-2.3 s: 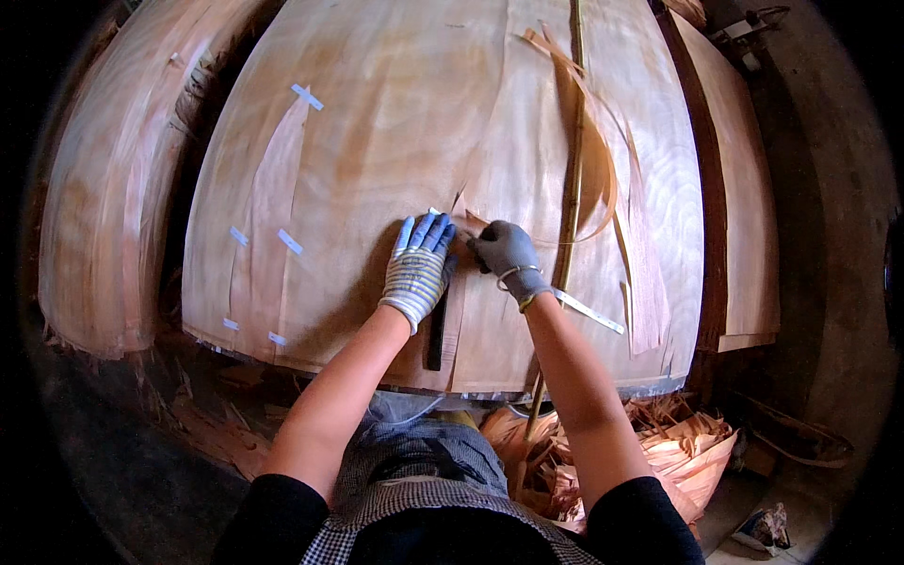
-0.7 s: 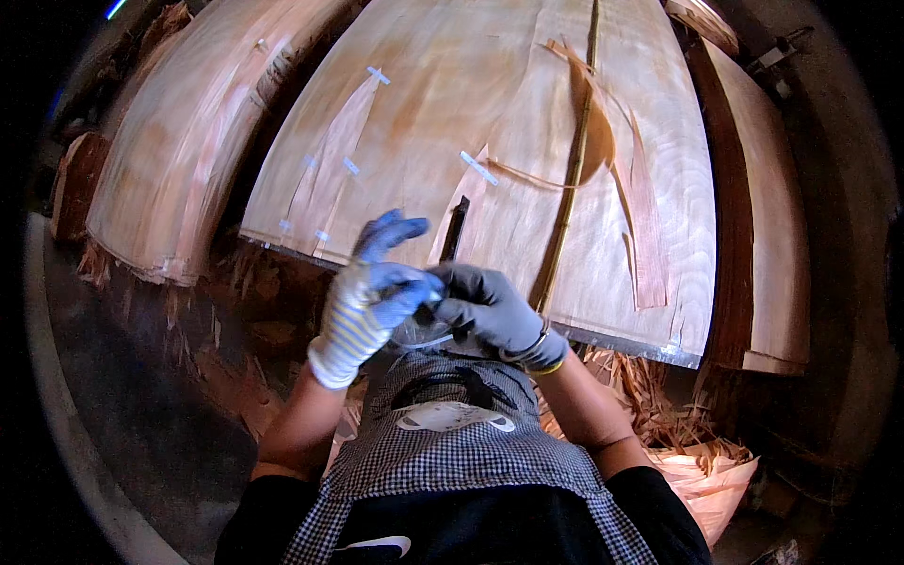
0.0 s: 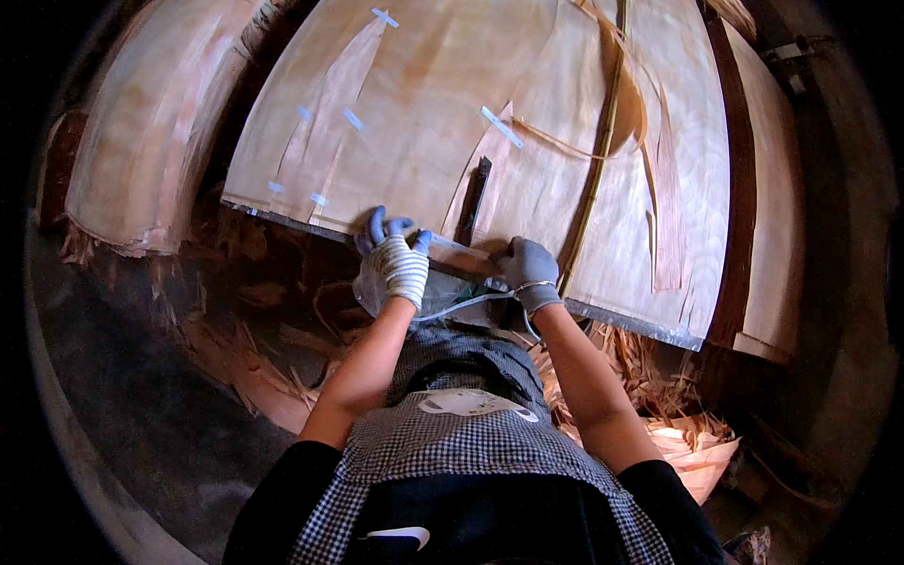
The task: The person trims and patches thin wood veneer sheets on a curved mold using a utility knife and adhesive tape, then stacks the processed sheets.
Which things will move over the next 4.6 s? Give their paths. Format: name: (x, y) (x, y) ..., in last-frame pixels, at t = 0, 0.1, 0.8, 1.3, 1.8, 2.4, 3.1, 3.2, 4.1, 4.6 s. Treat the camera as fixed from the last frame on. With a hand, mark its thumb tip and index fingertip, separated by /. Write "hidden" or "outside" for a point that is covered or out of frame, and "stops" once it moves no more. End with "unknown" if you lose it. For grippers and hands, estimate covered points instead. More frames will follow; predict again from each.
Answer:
black utility knife: (473, 201) (473, 201) (496, 181) (477, 155) (467, 139) (542, 227) (684, 321) (686, 318) (711, 332) (706, 324)
long curled reddish veneer strip: (657, 155) (657, 155) (657, 155) (657, 155) (657, 155) (657, 155) (644, 163) (649, 165) (684, 236) (675, 231)
white tape strip: (459, 249) (459, 246) (498, 308) (509, 332) (542, 364) hidden hidden hidden hidden hidden
left hand: (421, 235)/(406, 223) (433, 236)/(425, 219) (481, 212)/(485, 187) (477, 217)/(474, 175) (435, 157)/(432, 140) (511, 250)/(501, 249) (590, 350)/(580, 337) (578, 346)/(570, 334) (684, 261)/(696, 239) (665, 285)/(683, 283)
right hand: (500, 257)/(512, 253) (503, 259)/(515, 255) (508, 317)/(508, 307) (513, 343)/(515, 333) (573, 359)/(570, 355) (636, 331)/(627, 332) (637, 270)/(646, 266) (640, 265)/(647, 263) (675, 321)/(671, 325) (668, 314)/(663, 317)

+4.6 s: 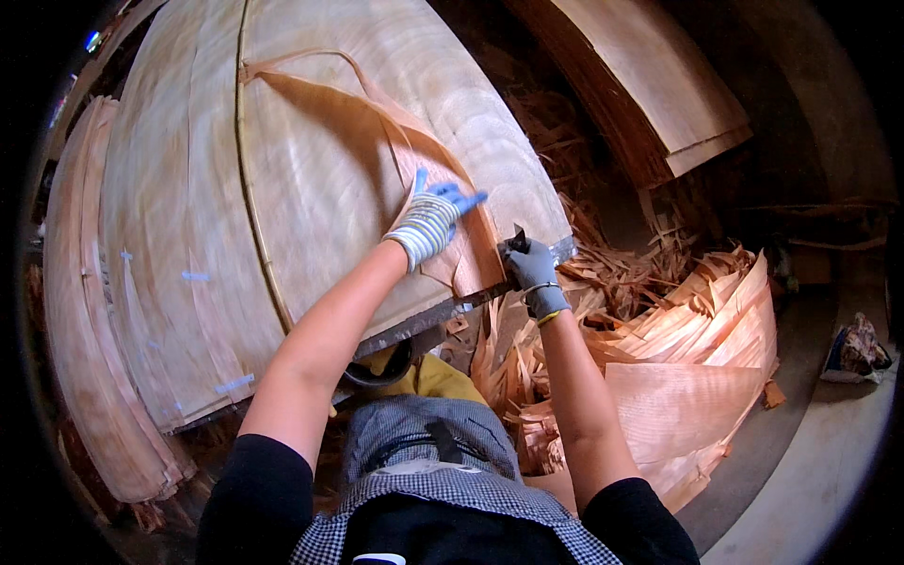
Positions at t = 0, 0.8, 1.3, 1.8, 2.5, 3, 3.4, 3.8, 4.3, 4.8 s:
black utility knife: (518, 237) (515, 242) (521, 246) (578, 262) (471, 189) (470, 272) (486, 196) (536, 286) (464, 225) (479, 224)
long curled reddish veneer strip: (424, 162) (435, 161) (449, 164) (453, 162) (449, 135) (458, 152) (452, 135) (446, 137) (426, 91) (283, 145)
left hand: (453, 229)/(476, 205) (451, 218)/(450, 187) unknown
right hand: (499, 246)/(503, 251) (497, 250)/(504, 249) (508, 256)/(519, 256) (564, 261)/(570, 257) (471, 201)/(481, 204) (481, 293)/(487, 284) (492, 217)/(501, 211) (540, 303)/(550, 295) (476, 237)/(481, 236) (483, 231)/(492, 230)

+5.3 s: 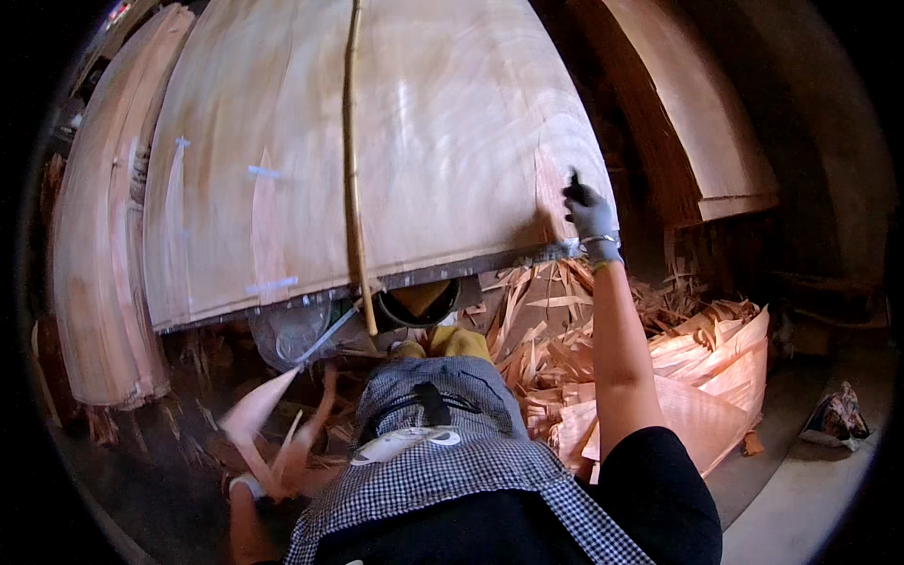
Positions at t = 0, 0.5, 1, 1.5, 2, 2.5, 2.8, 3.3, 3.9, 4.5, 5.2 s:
black utility knife: (575, 184) (514, 302) (594, 277) (566, 155) (544, 166) (611, 221) (538, 211) (576, 212) (582, 172) (380, 106) (322, 81)
white tape strip: hidden hidden (572, 311) (612, 194) (536, 161) (605, 237) (532, 222) (529, 226) (549, 219) stops
left hand: (277, 478)/(270, 468) (258, 437)/(246, 416) (339, 398)/(339, 377) (512, 192)/(504, 171) (534, 188)/(532, 167) (531, 246)/(505, 212) (533, 251)/(513, 221) (573, 245)/(566, 217) (473, 220)/(457, 191) (277, 157)/(267, 142) (281, 157)/(269, 144)
right hand: (566, 199)/(564, 191) (530, 265)/(536, 247) (590, 282)/(591, 282) (561, 166)/(561, 171) (540, 172)/(544, 179) (614, 230)/(609, 229) (537, 224)/(540, 222) (575, 222)/(576, 217) (572, 183)/(570, 186) (339, 100)/(350, 106) (281, 75)/(294, 80)

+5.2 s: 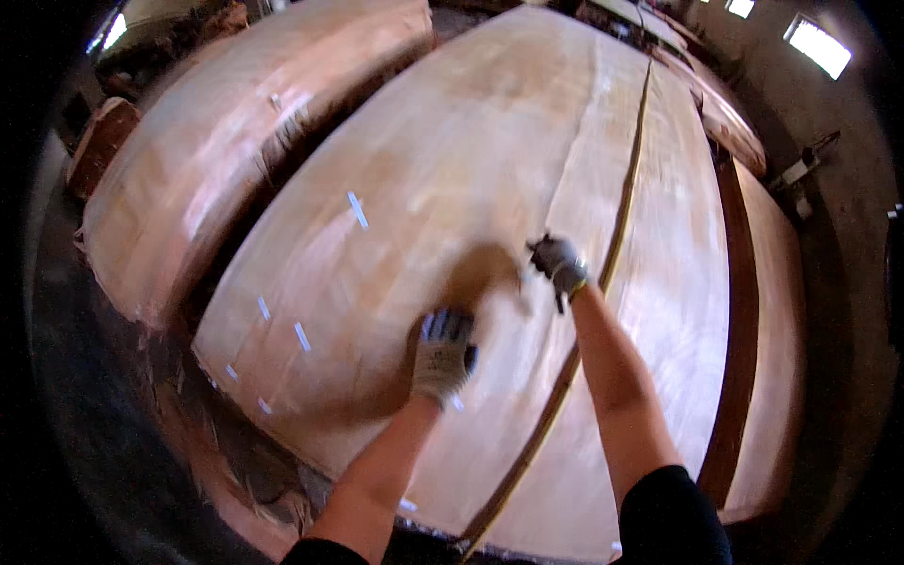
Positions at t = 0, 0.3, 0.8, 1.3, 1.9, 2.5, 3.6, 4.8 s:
black utility knife: (555, 287) (578, 316) (457, 544) outside hidden hidden outside outside
long bamboo stick: (613, 261) (613, 261) (613, 261) (633, 331) (387, 361) (225, 298) (496, 474) hidden
large veneer sheet: (516, 226) (516, 226) (516, 226) (516, 226) (516, 226) (544, 220) (587, 259) (746, 369)
left hand: (474, 349)/(471, 321) (504, 346)/(504, 318) (456, 330)/(452, 304) (346, 551)/(343, 535) (266, 430)/(266, 415) (267, 354)/(271, 353) (305, 379)/(311, 386) (691, 533)/(682, 531)
right hand: (525, 239)/(530, 254) (564, 276)/(564, 282) (461, 542)/(471, 527) (559, 555)/(567, 537) outside outside outside outside

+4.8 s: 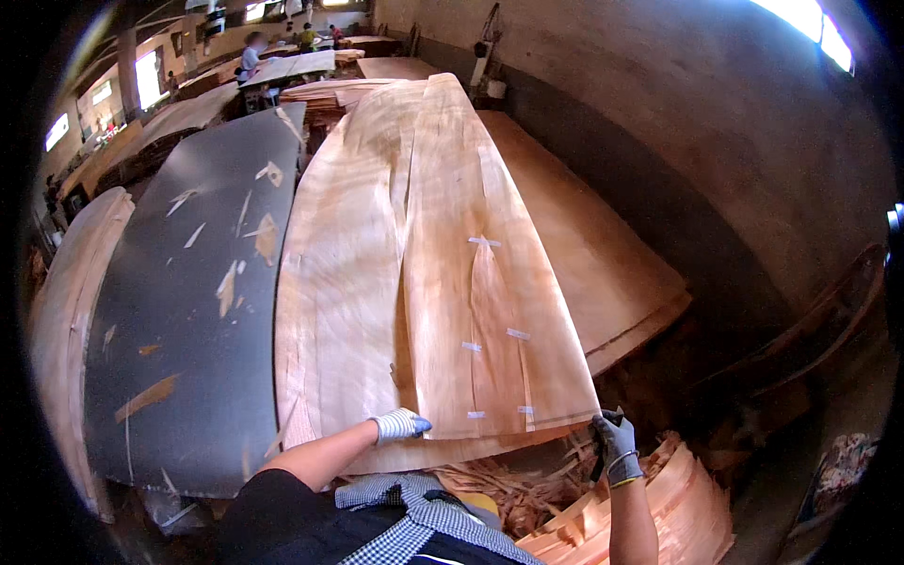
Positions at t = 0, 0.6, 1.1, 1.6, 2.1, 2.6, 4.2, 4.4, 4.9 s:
long bamboo stick: hidden (703, 314) hidden hidden hidden hidden hidden hidden (642, 328)
large veneer sheet: (417, 254) (525, 249) (533, 236) (516, 232) (520, 254) (528, 247) (533, 315) (539, 307) (554, 279)
left hand: (429, 427)/(428, 431) (509, 407)/(522, 432) (511, 388)/(516, 382) (522, 375)/(520, 372) (522, 391)/(518, 398) (529, 385)/(525, 390) (522, 396)/(521, 401) (525, 392)/(527, 395) (594, 359)/(586, 354)
right hand: (595, 418)/(595, 415) (693, 323)/(693, 323) (689, 290)/(690, 289) (651, 315)/(651, 315) (654, 312)/(655, 315) (660, 304)/(662, 304) (654, 325)/(653, 322) (658, 338)/(658, 332) (652, 372)/(648, 369)

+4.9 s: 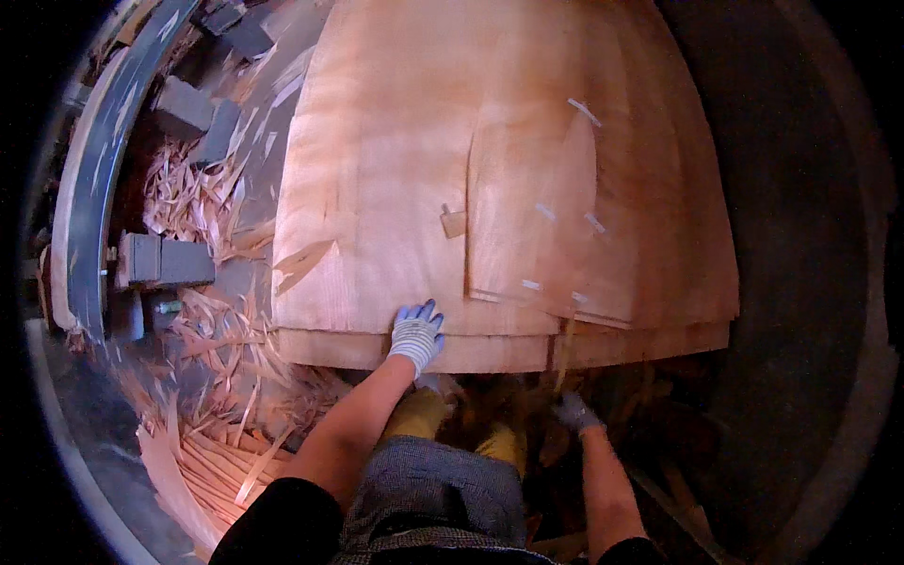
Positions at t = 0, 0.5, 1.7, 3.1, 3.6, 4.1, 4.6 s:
long bamboo stick: (566, 346) (623, 339) (678, 340) (533, 150) (504, 218) (452, 155) (480, 118)
large veneer sheet: (459, 155) (522, 162) (602, 163) (422, 126) stops
small rectangular veneer scrap: (453, 222) (466, 218) (455, 282) hidden hidden hidden hidden
left hand: (438, 335)/(437, 315) (459, 263)/(446, 241) (490, 286)/(492, 267) (319, 291)/(312, 266) (277, 368)/(278, 365) (346, 399)/(339, 382) (338, 428)/(334, 419)
right hand: (551, 407)/(559, 394) (617, 346)/(619, 343) (674, 365)/(677, 364) (536, 391)/(537, 404) (497, 409)/(508, 411) (526, 447)/(539, 448) (525, 319)/(532, 328)

